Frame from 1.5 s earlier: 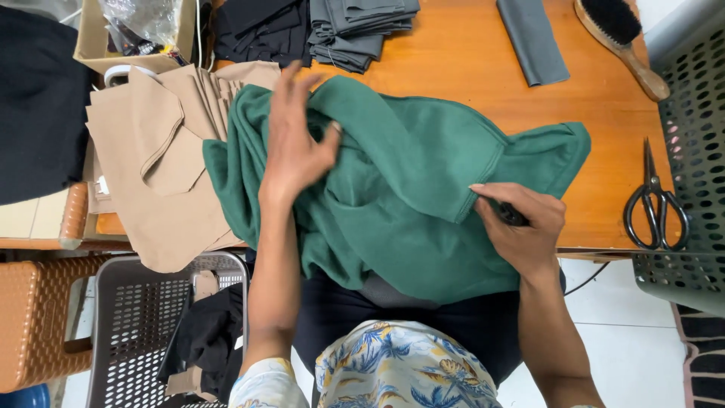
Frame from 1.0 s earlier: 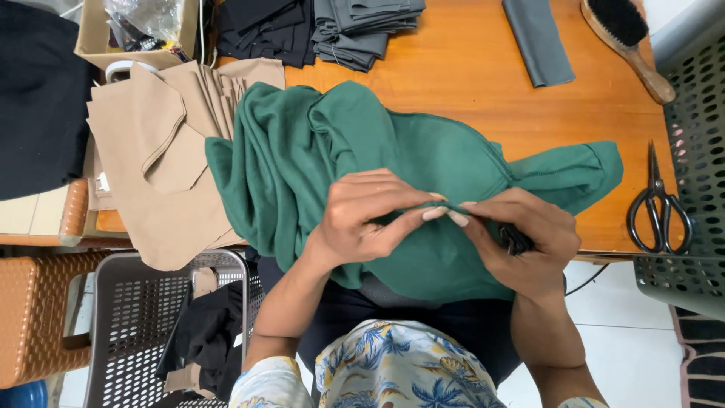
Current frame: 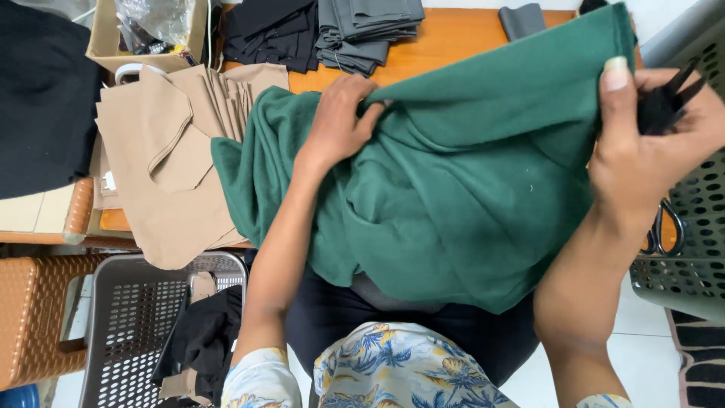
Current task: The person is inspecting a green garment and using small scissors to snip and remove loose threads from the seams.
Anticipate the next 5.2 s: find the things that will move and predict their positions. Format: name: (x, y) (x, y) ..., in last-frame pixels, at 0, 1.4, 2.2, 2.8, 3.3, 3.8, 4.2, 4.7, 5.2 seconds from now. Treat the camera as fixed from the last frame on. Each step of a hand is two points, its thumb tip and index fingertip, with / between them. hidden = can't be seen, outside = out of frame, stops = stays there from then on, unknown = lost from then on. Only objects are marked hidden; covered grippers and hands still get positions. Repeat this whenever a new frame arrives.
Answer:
green garment: (419, 181) (400, 190) (396, 184) (400, 197) (425, 210) (418, 201) (417, 205) (401, 200) (389, 204)
small black thread snips: (663, 104) (537, 161) (571, 229) (507, 173) (669, 161) (644, 114) (630, 123) (571, 109) (545, 101)
left hand: (385, 103)/(382, 99) (357, 75)/(368, 86) (369, 70)/(341, 114) (387, 99)/(363, 162) (382, 168)/(346, 149) (429, 234)/(421, 182) (390, 190)/(389, 197) (474, 211)/(470, 197) (397, 166)/(386, 166)
right hand: (623, 64)/(624, 93) (505, 138)/(523, 157) (525, 237)/(526, 226) (484, 165)/(489, 140) (586, 137)/(584, 137) (575, 106)/(571, 110) (576, 118)/(569, 120) (528, 103)/(520, 113) (506, 91)/(518, 117)

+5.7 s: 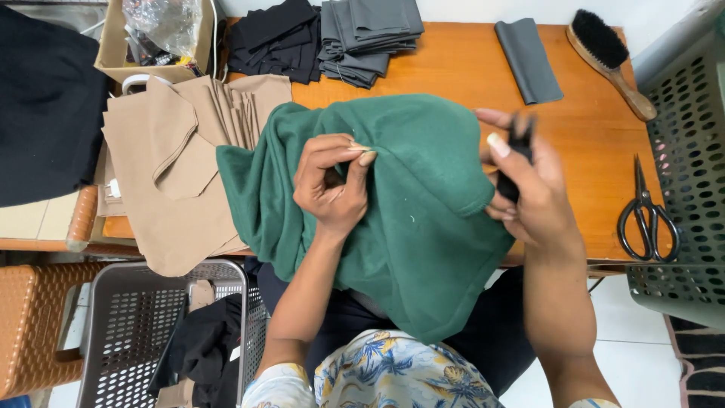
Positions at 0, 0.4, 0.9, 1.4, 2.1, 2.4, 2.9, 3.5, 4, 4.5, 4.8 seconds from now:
green garment: (379, 210) (382, 202) (364, 216) (365, 211) (363, 211) (363, 210) (362, 208) (362, 208) (351, 209) (358, 213) (360, 212)
small black thread snips: (515, 161) (563, 138) (484, 227) (484, 247) (468, 268) (443, 277) (505, 233) (513, 255) (525, 252) (550, 238) (542, 232)
left hand: (369, 150)/(358, 153) (392, 160)/(383, 162) (409, 197)/(438, 155) (402, 207)/(415, 195) (417, 235)/(426, 152) (409, 197)/(404, 193) (371, 184)/(346, 202) (318, 225)/(299, 253) (399, 241)/(406, 226) (471, 244)/(463, 228) (471, 247)/(460, 206)
right hand: (496, 143)/(479, 120) (485, 133)/(545, 83) (445, 205)/(444, 173) (456, 216)/(444, 214) (441, 217)/(432, 216) (442, 234)/(408, 233) (463, 224)/(482, 195) (485, 221)/(488, 235) (474, 240)/(481, 228) (498, 229)/(505, 216) (499, 232)/(499, 213)

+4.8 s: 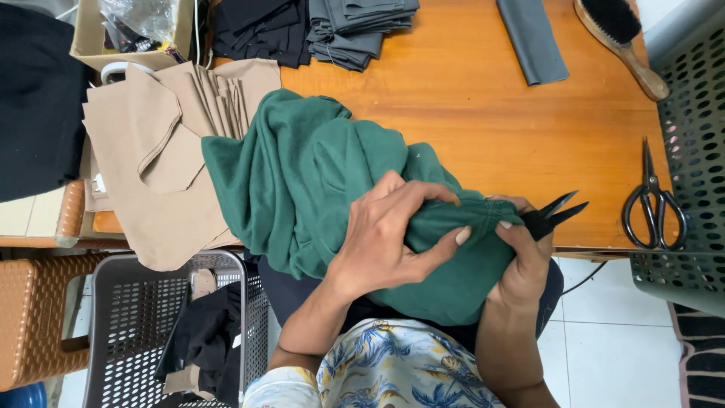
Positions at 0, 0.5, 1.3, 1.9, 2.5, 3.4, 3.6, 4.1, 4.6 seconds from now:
small black thread snips: (544, 220) (574, 228) (548, 236) (545, 211) (561, 223) (539, 215) (539, 216) (556, 214) (518, 163)
left hand: (466, 239)/(455, 196) (426, 239)/(421, 208) (359, 186)/(366, 179) (452, 227)/(456, 173) (432, 217)/(429, 193) (443, 238)/(458, 204) (444, 238)/(458, 202) (434, 244)/(434, 213) (304, 272)/(347, 249)
right hand: (498, 221)/(498, 200) (514, 220)/(531, 208) (479, 242)/(485, 222) (491, 226)/(480, 218) (512, 237)/(487, 200) (493, 221)/(493, 204) (491, 223)/(490, 205) (509, 200)/(509, 178) (506, 162)/(517, 154)

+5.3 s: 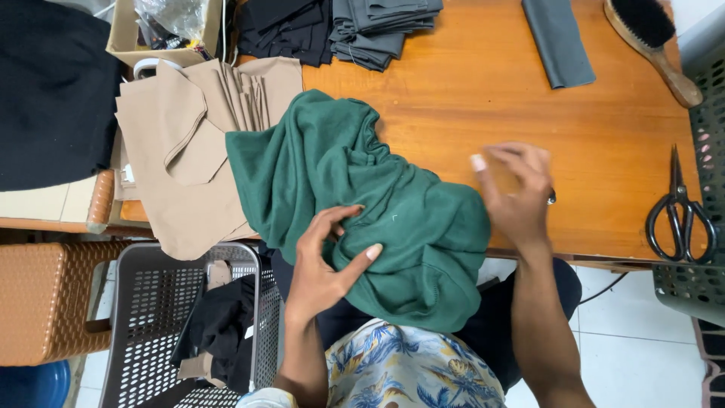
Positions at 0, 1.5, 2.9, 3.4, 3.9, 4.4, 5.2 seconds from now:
green garment: (357, 210) (345, 222) (388, 221) (390, 224) (360, 231) (361, 229) (358, 225)
small black thread snips: (547, 193) (547, 193) (547, 193) (547, 193) (547, 193) (547, 193) (528, 171)
left hand: (378, 249)/(357, 205) (334, 245)/(317, 241) (357, 165)/(350, 176) (385, 183)/(362, 193) (456, 248)/(446, 184) (456, 240)/(442, 231) (453, 236)/(435, 226)
right hand: (475, 164)/(484, 153) (480, 240)/(480, 232) (501, 238)/(513, 209) (487, 203)/(497, 199) (476, 226)/(472, 219) (509, 210)/(484, 209) (538, 170)/(537, 161)

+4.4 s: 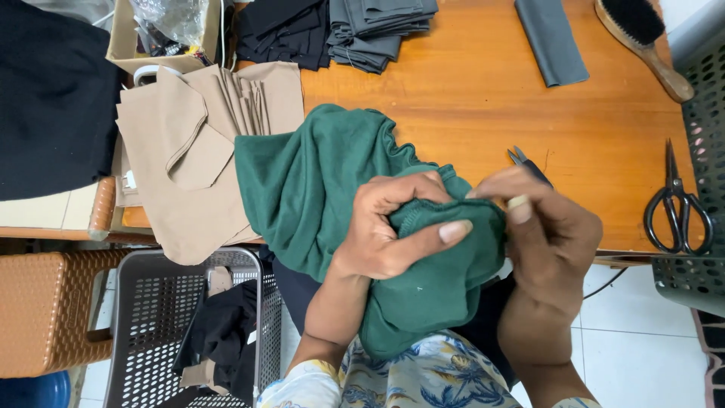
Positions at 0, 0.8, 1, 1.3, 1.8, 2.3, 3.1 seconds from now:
small black thread snips: (530, 169) (528, 165) (527, 157) (573, 191) (513, 232) (509, 236) (540, 228)
left hand: (464, 228)/(449, 220) (460, 224)/(442, 215) (464, 230)/(445, 219) (469, 236)/(451, 227) (475, 251)/(460, 243) (475, 254)/(460, 248) (455, 246)/(441, 238)
right hand: (514, 197)/(489, 199) (538, 163)/(537, 155) (535, 152)/(528, 143) (548, 182)/(544, 159) (513, 239)/(498, 210) (502, 243)/(496, 218) (527, 228)/(516, 206)

